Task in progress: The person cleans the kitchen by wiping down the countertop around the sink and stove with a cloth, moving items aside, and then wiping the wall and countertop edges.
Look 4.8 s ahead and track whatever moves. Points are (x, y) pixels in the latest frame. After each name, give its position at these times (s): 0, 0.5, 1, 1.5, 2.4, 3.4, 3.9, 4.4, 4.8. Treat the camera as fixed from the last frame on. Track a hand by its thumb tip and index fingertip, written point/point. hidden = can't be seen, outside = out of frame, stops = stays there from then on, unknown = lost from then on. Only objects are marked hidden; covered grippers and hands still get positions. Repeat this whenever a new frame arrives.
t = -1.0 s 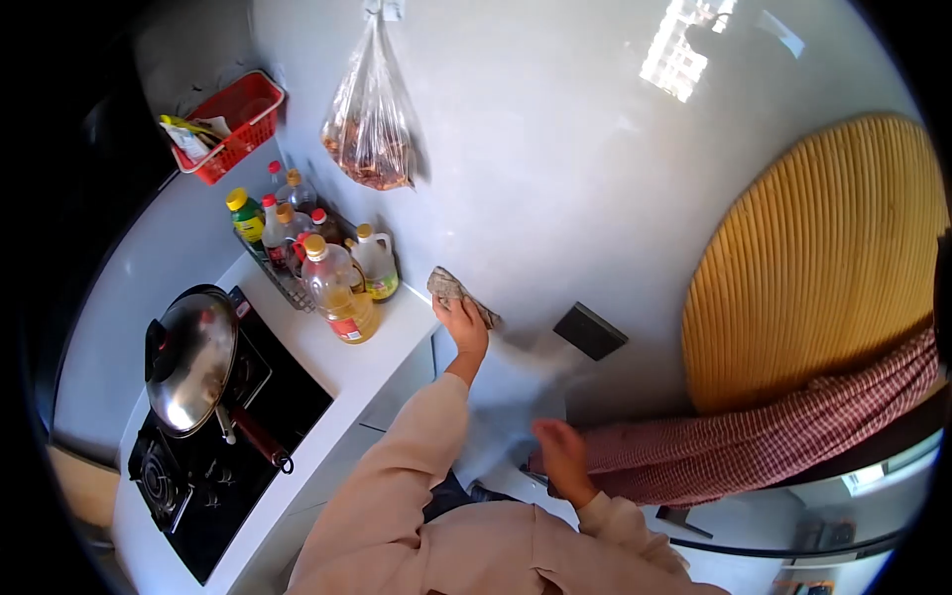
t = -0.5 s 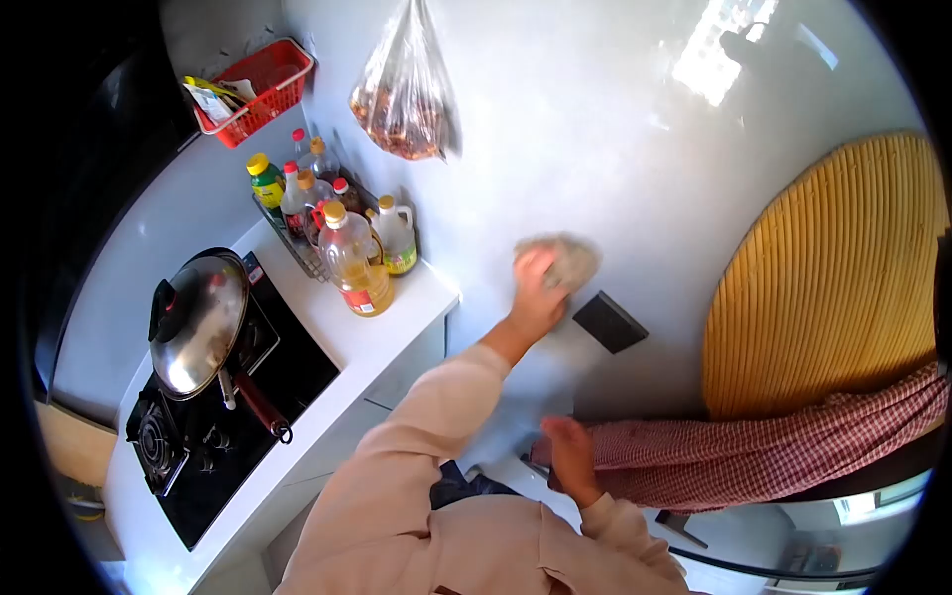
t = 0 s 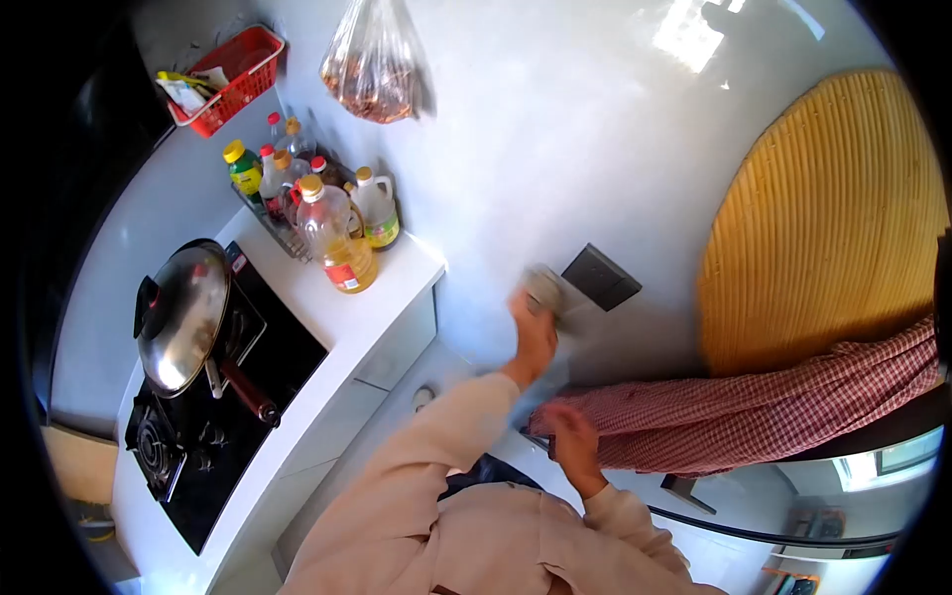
gray-brown cleaning cloth: (543, 292) (435, 207) (489, 329) (504, 349) (503, 336) (444, 506) (260, 542) (282, 463) (389, 323)
left hand: (542, 313)/(545, 293) (453, 228)/(449, 220) (488, 329)/(490, 329) (502, 354)/(496, 347) (498, 338)/(499, 333) (424, 506)/(434, 495) (241, 534)/(243, 529) (267, 468)/(269, 457) (376, 326)/(379, 314)
right hand: (549, 415)/(546, 410) (554, 434)/(550, 430) (550, 454)/(548, 453) (518, 451)/(515, 450) (537, 470)/(535, 469) (468, 495)/(466, 489) (454, 506)/(450, 499) (469, 492)/(466, 486) (533, 464)/(531, 457)

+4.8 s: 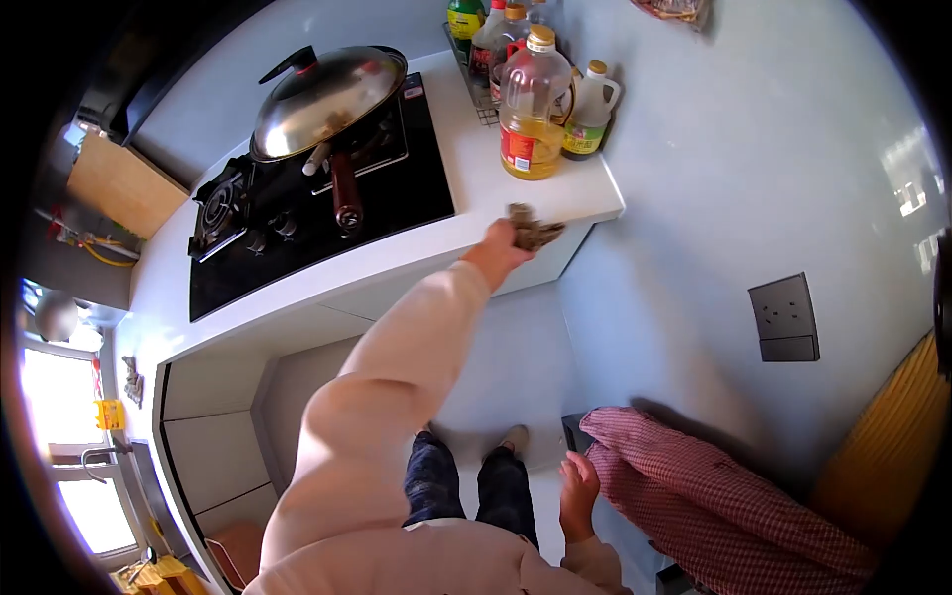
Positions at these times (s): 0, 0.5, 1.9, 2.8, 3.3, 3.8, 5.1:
gray-brown cleaning cloth: (531, 229) (548, 419) (480, 213) (193, 341) (155, 341) (165, 343) (186, 506)
left hand: (516, 222)/(526, 214) (539, 406)/(566, 400) (504, 252)/(507, 247) (200, 355)/(201, 348) (158, 350)/(154, 342) (169, 343)/(166, 337) (182, 500)/(186, 504)
right hand: (566, 462)/(568, 453) (576, 425)/(574, 418) (518, 446)/(523, 435) (256, 385)/(260, 377) (212, 362)/(216, 359) (191, 381)/(197, 381) (188, 415)/(192, 416)

